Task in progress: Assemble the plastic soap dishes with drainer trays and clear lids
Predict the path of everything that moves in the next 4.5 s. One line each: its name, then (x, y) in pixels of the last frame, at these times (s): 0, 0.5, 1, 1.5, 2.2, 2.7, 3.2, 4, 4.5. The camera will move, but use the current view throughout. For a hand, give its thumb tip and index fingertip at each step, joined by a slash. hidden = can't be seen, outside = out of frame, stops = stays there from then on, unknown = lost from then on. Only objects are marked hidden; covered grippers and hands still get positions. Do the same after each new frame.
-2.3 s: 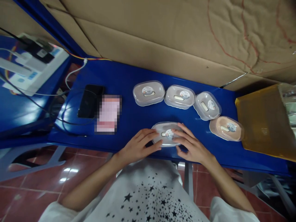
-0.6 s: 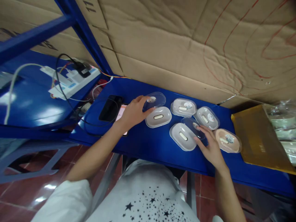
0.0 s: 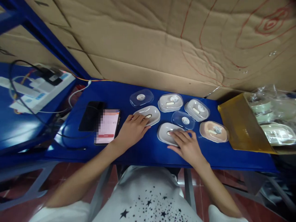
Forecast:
clear lid with sticker: (171, 101) (171, 101) (178, 95) (172, 94) (164, 93) stops
clear lid with sticker: (197, 109) (197, 109) (197, 105) (208, 104) (209, 107) (210, 110) (210, 110) (210, 110) hidden
clear lid with sticker: (215, 131) (215, 131) (215, 131) (215, 131) (215, 131) (212, 131) (217, 125) hidden hidden
grey drainer tray: (170, 134) (181, 103) (216, 106) stops
grey drainer tray: (148, 115) (146, 103) stops
grey drainer tray: (170, 104) (170, 104) (170, 104) (170, 104) (177, 103) (173, 104) stops
grey drainer tray: (197, 111) (197, 111) (197, 111) (197, 111) (197, 103) (201, 101) stops
peach drainer tray: (214, 133) (214, 133) (214, 133) (214, 133) (214, 133) (209, 132) (197, 139) (212, 120) (212, 123)
cream soap dish base: hidden (174, 135) (174, 135) (174, 135) (174, 135) (174, 135) (164, 137) (169, 137) (169, 139)
left hand: (149, 127)/(151, 121) (159, 106)/(167, 100) (174, 101)/(175, 92) (171, 96)/(174, 94) (174, 104)/(179, 99) (181, 139)/(185, 135) (166, 151)/(168, 144) (157, 144)/(165, 136) (147, 129)/(148, 121)
right hand: (168, 146)/(168, 134) (184, 112)/(182, 108) (195, 111)/(198, 103) (208, 107)/(204, 104) (203, 105)/(199, 102) (212, 140)/(213, 126) (198, 142)/(198, 134) (215, 133)/(210, 122) (191, 152)/(184, 143)

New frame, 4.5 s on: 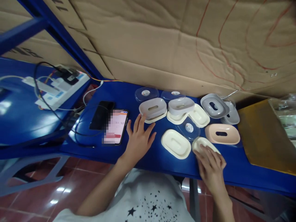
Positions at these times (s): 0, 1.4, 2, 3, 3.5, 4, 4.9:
clear lid with sticker: (189, 128) (189, 128) (189, 128) (189, 128) (189, 128) (189, 128) (178, 142)
clear lid with sticker: (173, 95) (173, 95) (175, 95) (172, 108) (165, 145) (164, 147) (147, 122)
grey drainer tray: (153, 108) (167, 146) (167, 146) (167, 146) (165, 147) (164, 149) (147, 124)
cream soap dish base: (176, 144) (167, 147) (167, 147) (167, 147) hidden hidden hidden
cream soap dish base: (205, 149) (216, 149) stops
left hand: (154, 132)/(155, 124) (155, 154)/(163, 149) (179, 105)/(181, 94) (171, 120)/(171, 105) (161, 158)/(163, 150) (157, 160)/(162, 154) (174, 159)/(180, 153)
right hand: (200, 161)/(192, 151) (176, 160)/(170, 154) (181, 159)/(178, 150) (182, 157)/(186, 145) (174, 161)/(170, 153) (174, 162)/(168, 156) (200, 158)/(202, 147)

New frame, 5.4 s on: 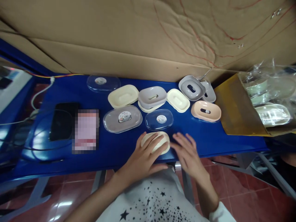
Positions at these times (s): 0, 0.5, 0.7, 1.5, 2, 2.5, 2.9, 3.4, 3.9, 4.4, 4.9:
clear lid with sticker: (160, 120) (160, 120) (160, 120) (160, 120) (160, 120) (160, 120) (175, 131) (170, 130) (143, 144) stops
peach drainer tray: (206, 111) (174, 133) (150, 146) (152, 146) (150, 146) (149, 146) (141, 144) (131, 141) (141, 145) (141, 145) (143, 145)
cream soap dish base: (156, 142) (151, 146) (152, 145) (153, 145) (152, 145) (151, 145) (143, 143) hidden hidden hidden hidden
left hand: (167, 166)/(169, 145) (148, 161)/(149, 150) (148, 161)/(151, 151) (143, 160)/(151, 154) (143, 160)/(149, 154) (145, 160)/(149, 155) (144, 163)/(145, 153) (166, 138)/(169, 130) (136, 159)/(132, 153) (136, 161)/(135, 153) (134, 159)/(135, 153)
right hand: (178, 149)/(169, 141) (181, 146)/(175, 142) (160, 159)/(151, 158) (169, 135)/(162, 125) (163, 154)/(153, 154) (161, 153)/(156, 143) (181, 144)/(177, 136) (177, 145)/(178, 138) (155, 157)/(149, 152) (154, 155)/(147, 149) (157, 154)/(147, 152)

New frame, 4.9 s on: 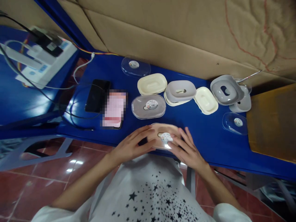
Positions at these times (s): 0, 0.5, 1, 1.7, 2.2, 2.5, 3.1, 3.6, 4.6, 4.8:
clear lid with sticker: (164, 136) (165, 135) (167, 126) (153, 120) (160, 117) stops
clear lid with sticker: (235, 123) (235, 123) (236, 123) (199, 131) (199, 131) (197, 131) (229, 129) stops
grey drainer tray: (227, 90) (227, 90) (227, 90) (227, 90) (227, 90) (227, 90) (227, 90) (187, 154) (175, 142) (175, 142)
peach drainer tray: (163, 137) (165, 135) (165, 128) (153, 122) (160, 119) stops
cream soap dish base: (206, 101) (206, 101) (206, 101) (208, 100) (168, 145) (166, 144) (173, 141) (170, 133) (176, 143) (175, 142)
left hand: (152, 147)/(155, 142) (156, 146)/(158, 142) (158, 140)/(162, 142) (157, 133)/(166, 129) (158, 157)/(163, 153) (157, 154)/(163, 152) (162, 147)/(171, 142) (176, 153)/(183, 135) (159, 150)/(167, 147) (161, 151)/(167, 147)
right hand: (173, 148)/(166, 144) (171, 147)/(166, 143) (228, 135)/(238, 125) (207, 109)/(204, 108) (175, 160)/(165, 158) (192, 143)/(200, 129) (203, 121)/(209, 112) (219, 152)/(210, 144) (180, 155)/(179, 152) (179, 157)/(175, 154)

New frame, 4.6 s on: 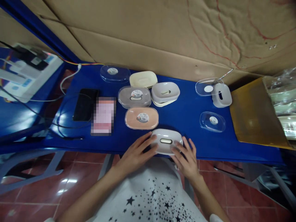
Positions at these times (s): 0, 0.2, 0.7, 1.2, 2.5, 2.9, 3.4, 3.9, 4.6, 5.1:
clear lid with sticker: (213, 121) (213, 121) (210, 122) (197, 131) (165, 143) (150, 138) (149, 134) (149, 134) (149, 134) (157, 131)
grey drainer tray: (166, 92) (166, 92) (166, 92) (166, 92) (166, 92) (170, 96) (183, 134) (179, 134) (194, 135) (195, 135)
grey drainer tray: (166, 141) (166, 141) (166, 141) (172, 136) (165, 145) (150, 139) (149, 134) (149, 134) (149, 134) (158, 132)
cream soap dish base: (162, 103) (162, 103) (162, 103) (162, 103) (162, 103) (162, 103) (162, 103) (176, 104) (193, 135) (197, 135)
cream soap dish base: (166, 142) (165, 141) (166, 141) (171, 136) hidden hidden hidden hidden hidden hidden
left hand: (152, 151)/(158, 147) (153, 152)/(159, 147) (157, 156)/(162, 147) (163, 149)/(167, 142) (159, 156)/(158, 154) (142, 148)/(143, 148) (164, 158)/(172, 157) (169, 153)/(178, 146) (182, 148)/(191, 145) (163, 145)/(168, 138)
right hand: (173, 154)/(171, 150) (172, 156)/(166, 153) (205, 131)/(211, 120) (196, 143)/(200, 132) (179, 148)/(174, 135) (176, 106)/(172, 98) (193, 137)/(188, 129) (183, 116)/(179, 113) (205, 150)/(215, 139) (202, 149)/(201, 140)

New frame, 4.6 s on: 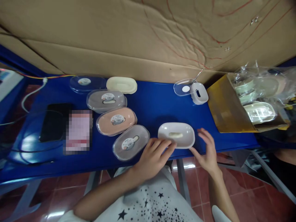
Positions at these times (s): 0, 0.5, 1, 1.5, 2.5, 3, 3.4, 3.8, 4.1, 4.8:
clear lid with sticker: (185, 88) (185, 88) (185, 88) (185, 88) (150, 139) (150, 136) (150, 134) (150, 135) (150, 136) (151, 133)
clear lid with sticker: (131, 142) (136, 138) (168, 108) stops
grey drainer tray: (176, 135) (180, 134) (180, 145) (149, 144) (146, 134) (149, 137) (149, 135) (149, 135) (149, 137) (149, 133)
grey drainer tray: (132, 143) (137, 139) (168, 109) stops
cream soap dish base: (176, 136) (180, 134) (179, 144) (149, 143) hidden hidden hidden hidden hidden hidden
left hand: (167, 150)/(175, 145) (147, 151)/(150, 143) (166, 145)/(176, 138) (139, 158)/(150, 154) (143, 153)/(148, 143) (147, 149)/(152, 134) (148, 148)/(148, 129) (147, 149)/(146, 129) (146, 151)/(146, 132) (146, 147)/(148, 133)
right hand: (190, 147)/(196, 136) (188, 147)/(185, 139) (185, 158)/(181, 148) (187, 96)/(185, 94) (151, 134)/(144, 129) (156, 151)/(154, 123) (159, 147)/(154, 130) (159, 147)/(154, 131) (158, 150)/(151, 137) (161, 146)/(154, 135)

